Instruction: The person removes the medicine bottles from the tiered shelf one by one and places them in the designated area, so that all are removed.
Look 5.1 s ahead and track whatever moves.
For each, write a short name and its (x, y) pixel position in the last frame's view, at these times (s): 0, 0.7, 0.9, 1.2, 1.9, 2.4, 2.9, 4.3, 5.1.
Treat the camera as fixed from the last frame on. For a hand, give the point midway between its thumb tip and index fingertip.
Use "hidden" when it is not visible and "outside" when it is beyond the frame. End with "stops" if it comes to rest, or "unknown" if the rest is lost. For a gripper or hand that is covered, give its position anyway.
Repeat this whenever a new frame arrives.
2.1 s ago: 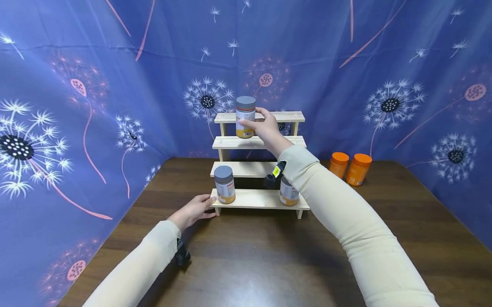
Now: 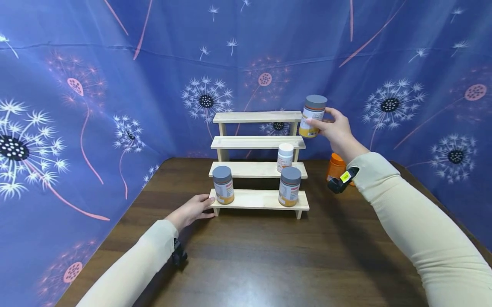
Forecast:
large grey-lidded bottle with yellow label: (312, 117) (332, 133) (334, 138) (339, 144) (357, 165) (365, 171) (375, 175) hidden (382, 183)
right hand: (320, 110) (341, 128) (343, 132) (349, 139) (369, 161) (377, 168) (388, 173) unknown

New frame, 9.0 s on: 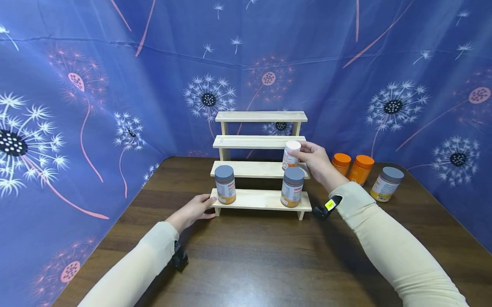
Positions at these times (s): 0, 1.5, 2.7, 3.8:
small white medicine bottle: (291, 155) (302, 157) (337, 164) (355, 184)
right hand: (296, 146) (309, 147) (344, 154) (365, 177)

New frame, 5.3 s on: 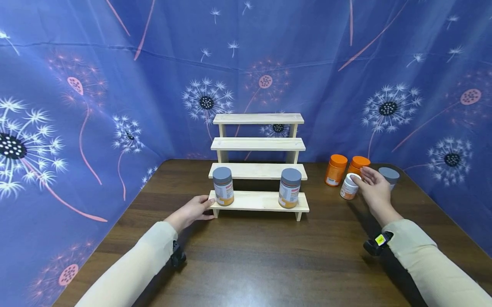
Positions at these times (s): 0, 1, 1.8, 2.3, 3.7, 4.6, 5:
grey-lidded bottle with orange label: (290, 188) (290, 188) (290, 188) (290, 188) (294, 187) (309, 185) (316, 183)
right hand: (366, 170) (347, 172) (322, 175) (307, 183) (302, 187) (318, 185) (326, 184)

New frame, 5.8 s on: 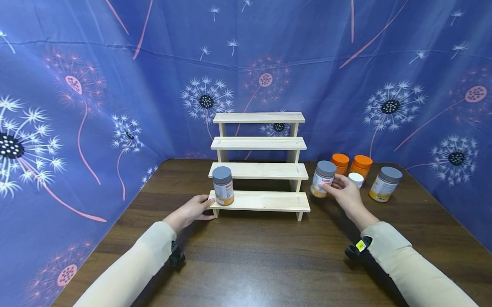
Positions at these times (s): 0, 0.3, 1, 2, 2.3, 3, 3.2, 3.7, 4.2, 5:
right hand: (331, 179) (329, 178) (329, 178) (331, 176) (335, 172) (334, 163) (330, 162) (317, 161) (300, 160) (282, 166)

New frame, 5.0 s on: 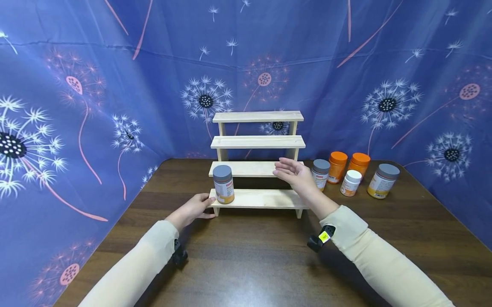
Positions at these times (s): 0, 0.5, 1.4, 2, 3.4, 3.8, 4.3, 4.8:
grey-lidded bottle with orange label: (223, 184) (223, 184) (224, 185) (223, 186) (260, 180) (267, 183) (278, 181) (292, 184)
right hand: (282, 164) (264, 170) (234, 183) (226, 190) (263, 183) (271, 185) (283, 184) (297, 187)

